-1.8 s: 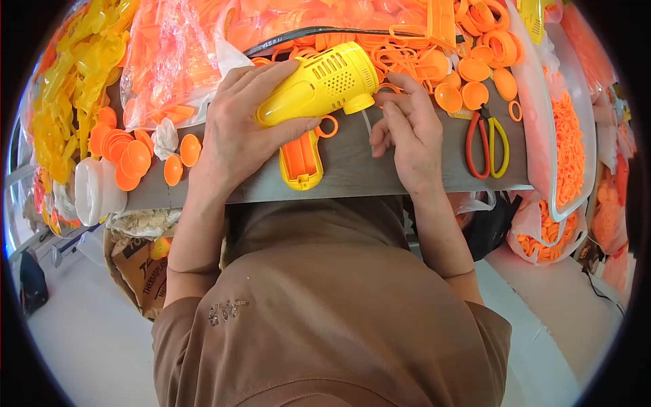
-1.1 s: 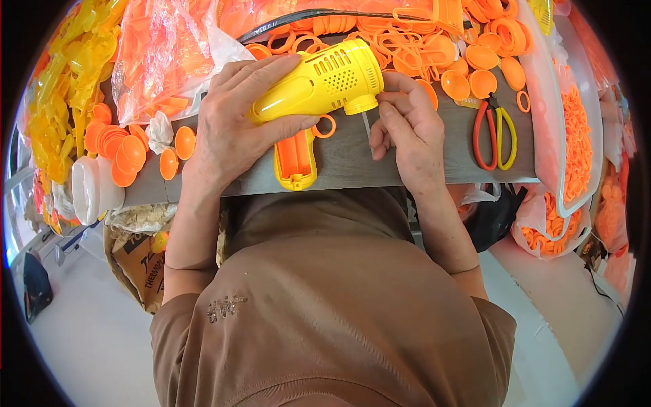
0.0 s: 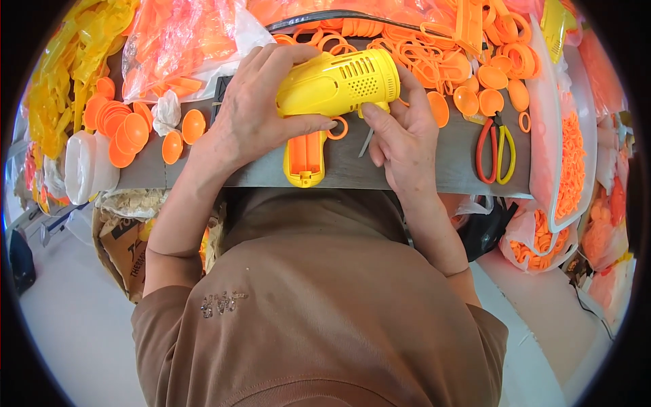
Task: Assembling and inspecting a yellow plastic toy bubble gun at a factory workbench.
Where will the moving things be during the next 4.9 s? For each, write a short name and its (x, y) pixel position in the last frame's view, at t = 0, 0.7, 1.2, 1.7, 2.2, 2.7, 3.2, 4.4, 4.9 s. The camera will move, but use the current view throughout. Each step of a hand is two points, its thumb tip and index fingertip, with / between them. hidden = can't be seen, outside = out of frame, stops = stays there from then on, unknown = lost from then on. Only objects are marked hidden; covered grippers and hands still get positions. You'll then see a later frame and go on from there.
yellow toy bubble gun: (334, 92) (345, 154) (348, 173) (315, 135) (273, 83) (201, 127) (226, 104) (249, 129) (284, 160)
small orange end cap: (437, 108) (437, 108) (437, 108) (437, 108) (437, 108) (437, 108) (430, 108) (374, 163) (375, 201)
left hand: (323, 124)/(316, 52) (314, 200)/(315, 126) (299, 185)/(304, 129) (184, 93)/(260, 56) (290, 132)/(293, 12) (159, 161)/(217, 56) (200, 113)/(229, 53) (226, 121)/(263, 67) (293, 178)/(303, 105)
right hand: (366, 107)/(386, 72) (382, 193)/(429, 94) (343, 210)/(381, 117) (331, 203)/(420, 82) (296, 111)/outside (315, 194)/(316, 119) (405, 138)/(431, 104) (374, 174)/(356, 136) (347, 154)/(367, 79)

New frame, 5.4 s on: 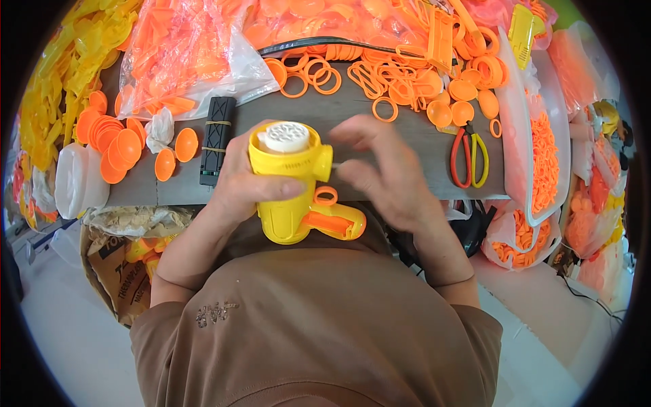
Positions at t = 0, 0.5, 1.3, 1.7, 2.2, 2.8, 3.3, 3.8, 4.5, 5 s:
yellow toy bubble gun: (287, 188) (276, 172) (293, 173) (297, 189) (310, 200) (302, 178) (295, 186) (290, 201) (326, 203) (324, 215)
small orange end cap: (360, 225) (356, 209) (361, 207) (380, 225) (401, 247) (393, 226) (369, 234) (352, 245) hidden hidden
small orange collar ring: (384, 109) (390, 132) (342, 143) (345, 167) (354, 195) (350, 163) (341, 167) (330, 185) (372, 210) (362, 220)
large orange nozzle ring: hidden hidden hidden hidden (506, 79) (485, 76) (470, 75) (367, 137) (335, 167) (329, 192)
left hand: (293, 188)/(301, 137) (276, 148)/(292, 113) (317, 168)/(311, 126) (323, 210)/(305, 141) (323, 230)/(325, 149) (311, 197)/(315, 127) (305, 195)/(312, 133) (296, 211)/(306, 157) (351, 222)/(358, 168) (343, 229)/(358, 181)
right hand: (346, 163)/(353, 131) (393, 152)/(396, 141) (339, 167)/(341, 100) (341, 188)/(348, 157) (346, 219)/(359, 201) (489, 73)/(494, 62) (481, 79)/(480, 68) (377, 142)/(371, 113) (367, 200)/(330, 130) (377, 225)/(323, 168)

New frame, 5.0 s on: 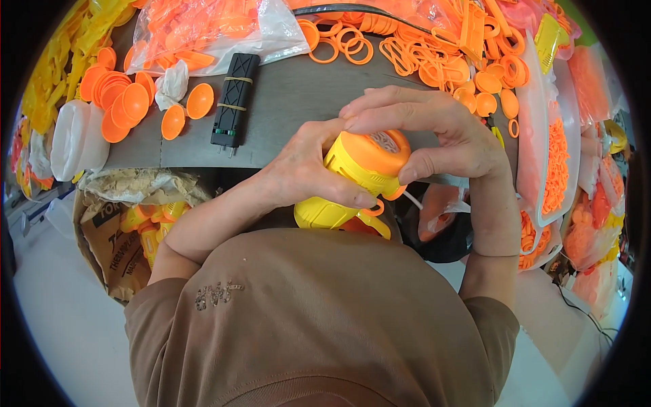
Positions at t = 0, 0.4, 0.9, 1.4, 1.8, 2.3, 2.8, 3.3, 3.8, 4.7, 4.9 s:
yellow toy bubble gun: (351, 183) (356, 189) (354, 184) (370, 184) (390, 142) (364, 150) (354, 137) (352, 142) (355, 136) (392, 153) (393, 152)
small orange collar ring: (396, 190) (398, 196) (404, 192) (410, 188) (437, 169) (403, 181) (396, 165) (400, 164) (405, 157) (434, 173) (434, 174)
large orange nozzle ring: (375, 150) (384, 160) (380, 152) (405, 155) (465, 119) (445, 129) (426, 112) (421, 107) (425, 100) (462, 126) (465, 127)
long orange trim strip: hidden hidden hidden hidden hidden hidden (207, 61) (284, 77) (319, 97) hidden hidden
left hand: (369, 200)/(385, 154) (374, 205)/(381, 112) (370, 202)/(378, 126) (388, 208)/(392, 113) (365, 181)/(359, 107) (344, 165)/(332, 119) (197, 66)/(204, 60) (260, 77)/(267, 67) (307, 100)/(289, 97) (385, 61)/(395, 54) (388, 60)/(393, 53)
right hand: (409, 198)/(357, 132) (413, 197)/(362, 146) (377, 194)/(391, 151) (410, 204)/(419, 149) (439, 134)/(421, 90) (447, 136)/(414, 102) (434, 118)/(404, 91) (423, 116)/(398, 87) (416, 109)/(397, 83) (466, 139)/(431, 102) (465, 141)/(429, 105)

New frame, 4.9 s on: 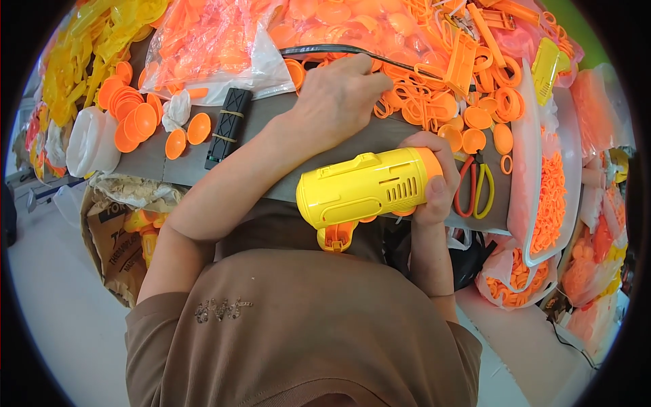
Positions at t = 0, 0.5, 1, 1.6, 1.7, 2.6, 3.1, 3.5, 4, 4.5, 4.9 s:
yellow toy bubble gun: (365, 189) (344, 172) (330, 175) (366, 174) (363, 174) (362, 168) (369, 161) (324, 200) (315, 191) (323, 172) (333, 164)
small orange collar ring: (405, 212) (389, 196) (376, 195) (404, 196) (400, 197) (400, 191) (404, 185) (370, 215) (365, 201) (359, 192) (365, 187)
large orange nozzle ring: (431, 168) (405, 142) (391, 140) (427, 147) (426, 146) (422, 140) (427, 138) (379, 162) (366, 146) (369, 137) (376, 131)
long orange trim strip: hidden (327, 138) (268, 203) hidden hidden hidden (272, 197) (261, 202) (291, 164) (307, 145) (325, 137)
left hand: (371, 98)/(376, 91) (314, 152)/(332, 127) (302, 147)/(307, 135) (262, 227)/(271, 219) (258, 233)/(271, 222) (291, 183)/(300, 165) (259, 203)/(263, 197) (258, 200)/(268, 194) (292, 175)/(301, 150) (325, 200)/(296, 125) (330, 192)/(314, 128)
right hand: (435, 181)/(408, 143) (398, 144)/(387, 123) (388, 142)/(373, 126) (433, 149)/(408, 126) (432, 149)/(407, 127) (427, 143)/(402, 121) (430, 135)/(406, 116) (373, 178)/(361, 130) (358, 159)/(346, 123) (367, 143)/(356, 119) (384, 134)/(365, 114)

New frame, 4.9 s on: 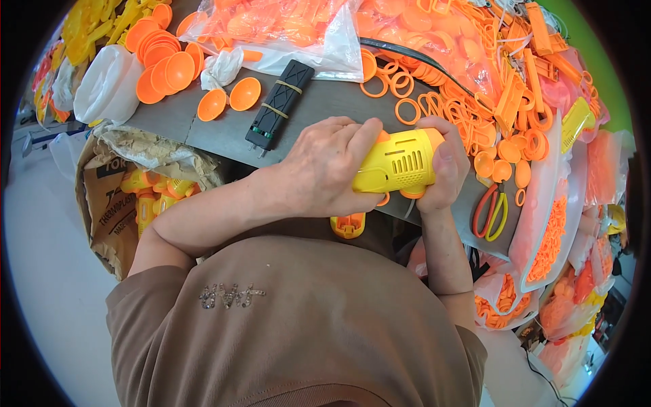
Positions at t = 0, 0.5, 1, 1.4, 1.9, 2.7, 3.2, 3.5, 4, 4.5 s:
yellow toy bubble gun: (387, 165) (380, 155) (378, 164) (359, 180) (349, 191) (351, 150) (378, 135) (389, 128) (373, 153) (351, 235)
small orange collar ring: (413, 194) (413, 186) (403, 200) hidden hidden (379, 189) (392, 181) (398, 180) (379, 210) (394, 207)
large orange nozzle ring: (435, 144) (447, 140) (450, 156) hidden hidden (429, 150) (449, 159) (459, 164) (452, 211) (423, 266)
long orange trim strip: (382, 136) (375, 120) (373, 126) (357, 149) (343, 164) (347, 114) (391, 100) (409, 92) (391, 119) (357, 229)
large orange dome cap: (178, 71) (178, 71) (178, 71) (178, 71) (178, 71) (178, 71) (190, 74) (175, 58) (294, 98) (281, 219)
left hand: (374, 191)/(380, 125) (365, 187)/(356, 120) (354, 192)/(354, 118) (347, 204)/(352, 139) (343, 205)/(342, 157) (306, 161)/(284, 82) (183, 65)/(175, 58) (166, 52)/(158, 55) (318, 134)/(315, 61) (302, 157)/(373, 186)
right hand: (444, 150)/(423, 124) (459, 142)/(433, 116) (457, 161)/(439, 126) (381, 217)/(379, 134) (374, 213)/(355, 153) (406, 166)/(409, 113) (435, 161)/(431, 125) (446, 170)/(446, 128) (406, 220)/(454, 158) (376, 276)/(432, 222)

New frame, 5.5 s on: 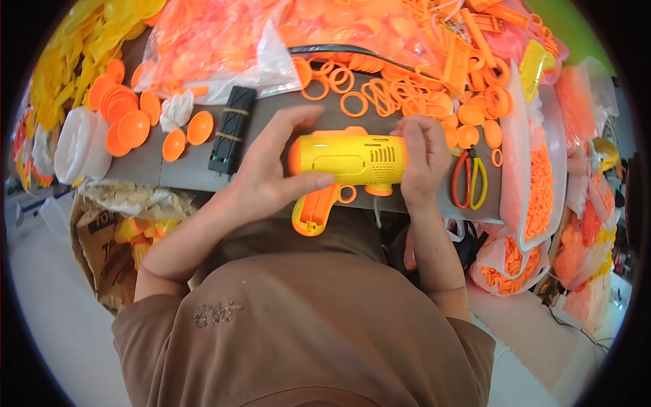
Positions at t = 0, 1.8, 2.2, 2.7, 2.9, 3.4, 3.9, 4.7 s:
yellow toy bubble gun: (346, 161) (326, 141) (326, 141) (314, 146) (313, 146) (331, 151) (332, 151) (350, 145)
small orange collar ring: (378, 190) hidden hidden hidden hidden (361, 183) (363, 181) hidden
large orange nozzle ring: (403, 156) (394, 133) (395, 132) (397, 131) (394, 138) (388, 154) (391, 152) (386, 143)
long orange trim strip: (344, 132) (322, 114) (322, 114) (331, 117) (329, 118) (326, 121) (326, 119) hidden
large orange dome cap: (295, 158) (276, 141) (276, 141) (280, 146) (278, 146) (273, 142) (274, 139) hidden
orange oval loop trim: hidden (324, 185) (344, 142) (322, 150) (318, 149) (311, 152) (317, 150) hidden
yellow oval label: hidden (452, 147) (452, 147) (452, 147) (452, 147) (444, 150) (381, 207) (329, 171)
left hand: (321, 158)/(318, 118) (320, 202)/(324, 170) (280, 153)/(285, 118) (301, 149)/(304, 120) (290, 150)/(294, 120) (287, 150)/(287, 112) (288, 150)/(286, 110) (326, 169)/(332, 159)
right hand: (409, 128)/(402, 125) (346, 186)/(350, 178) (352, 164)/(344, 137) (336, 162)/(325, 141) (347, 163)/(342, 138) (423, 178)/(449, 154) (386, 216)/(388, 208) (363, 197)/(368, 188)

